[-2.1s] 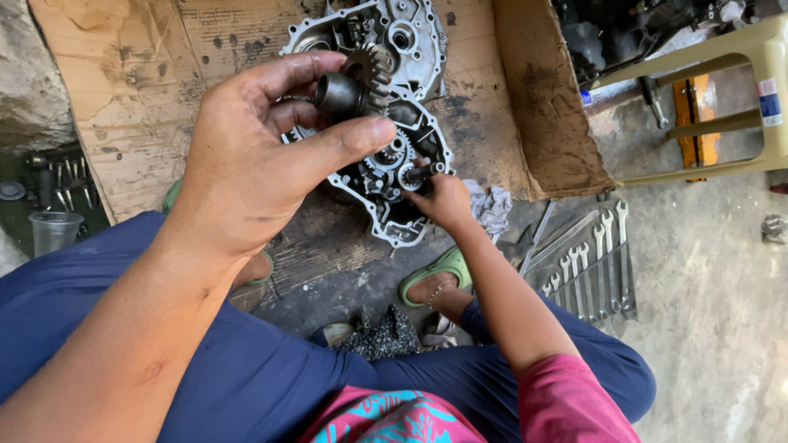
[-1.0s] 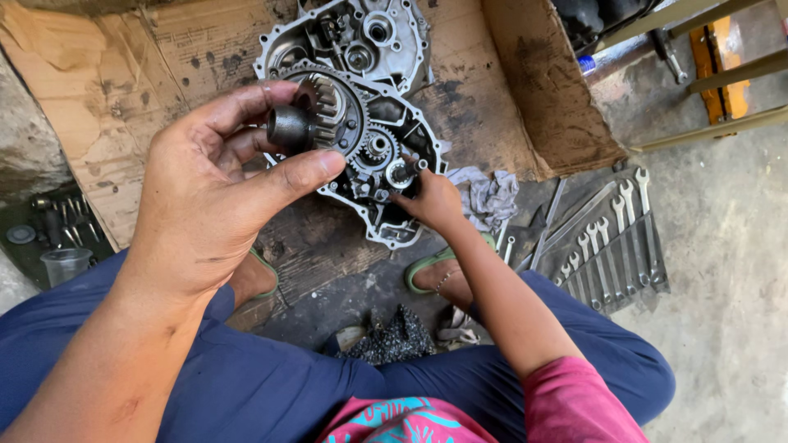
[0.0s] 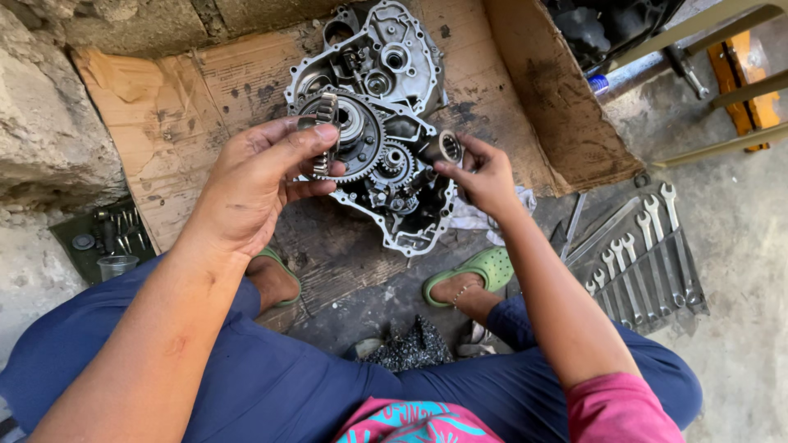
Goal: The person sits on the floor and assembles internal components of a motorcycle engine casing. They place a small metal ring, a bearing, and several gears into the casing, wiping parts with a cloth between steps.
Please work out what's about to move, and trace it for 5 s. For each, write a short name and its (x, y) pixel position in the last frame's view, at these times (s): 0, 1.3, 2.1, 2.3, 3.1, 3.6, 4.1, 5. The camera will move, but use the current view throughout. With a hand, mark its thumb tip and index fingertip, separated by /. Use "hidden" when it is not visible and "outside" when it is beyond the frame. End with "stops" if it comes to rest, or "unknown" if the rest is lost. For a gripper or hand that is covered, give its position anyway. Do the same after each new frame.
steel gear with hub: (324, 135) (288, 113) (311, 127) (324, 123) (352, 108) (417, 156) (421, 164) (408, 179)
small metal bearing: (447, 148) (358, 117) (405, 163) (404, 167) (495, 111) (516, 189) hidden hidden
left hand: (320, 135)/(333, 132) (295, 141)/(289, 103) (315, 142)/(311, 115) (327, 142)/(320, 114) (350, 132)/(347, 101) (426, 182)/(412, 124) (423, 188)/(419, 138) (420, 203)/(407, 155)
right hand: (442, 171)/(458, 141) (358, 140)/(356, 97) (403, 151)/(403, 146) (401, 159)/(399, 152) (514, 104)/(497, 97) (502, 165)/(503, 164) (446, 174)/(437, 176) (423, 183)/(423, 189)

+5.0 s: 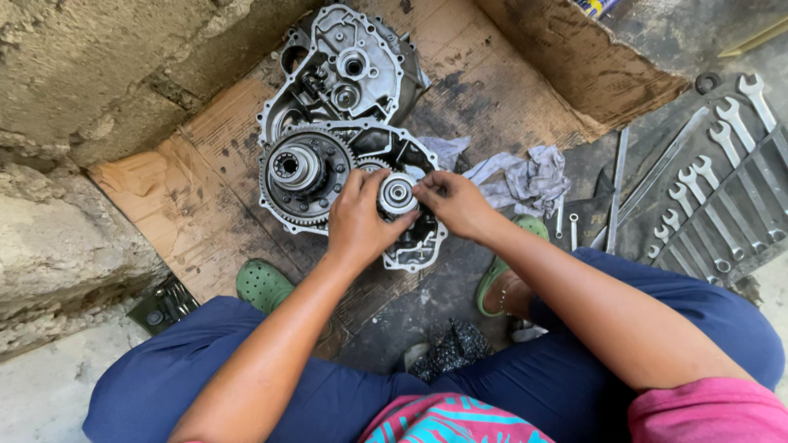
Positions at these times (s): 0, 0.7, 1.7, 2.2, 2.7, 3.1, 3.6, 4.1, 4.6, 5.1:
steel gear with hub: (396, 193) (425, 134) (409, 215) (414, 207) (415, 210) (432, 221) (424, 267) (344, 218) (326, 219) (337, 224)
small metal bearing: hidden hidden hidden hidden hidden hidden hidden (420, 172) (412, 156) (404, 141)
left hand: (413, 217)/(385, 172) (417, 156)/(403, 121) (402, 210)/(398, 192) (391, 225)/(393, 212) (401, 237)/(398, 220) (421, 231)/(421, 230) (417, 257)/(415, 260) (358, 223)/(343, 205) (337, 236)/(339, 205) (315, 209)/(352, 192)
right hand: (415, 191)/(420, 194) (453, 125)/(440, 129) (426, 209)/(426, 216) (430, 197)/(432, 204) (425, 201)/(427, 206) (445, 214)/(449, 223) (427, 279)/(431, 267) (404, 189)/(418, 174) (405, 165)/(414, 159) (387, 162)/(402, 138)

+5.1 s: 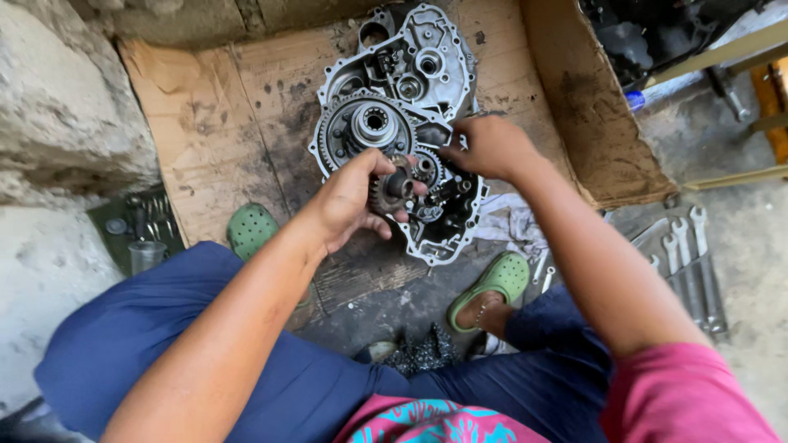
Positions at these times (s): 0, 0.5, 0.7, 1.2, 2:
steel gear with hub: (393, 188) (375, 150) (390, 155) (393, 153) (400, 159)
small metal bearing: (461, 143) (604, 205) (613, 202) (621, 204) (621, 204)
left hand: (385, 165)/(415, 165) (385, 170)/(378, 140) (390, 177)/(396, 134) (395, 174)/(402, 131) (403, 172)/(405, 131)
right hand: (440, 154)/(457, 140) (566, 199)/(576, 190) (576, 200)/(588, 190) (589, 199)/(595, 186) (591, 195)/(598, 180)

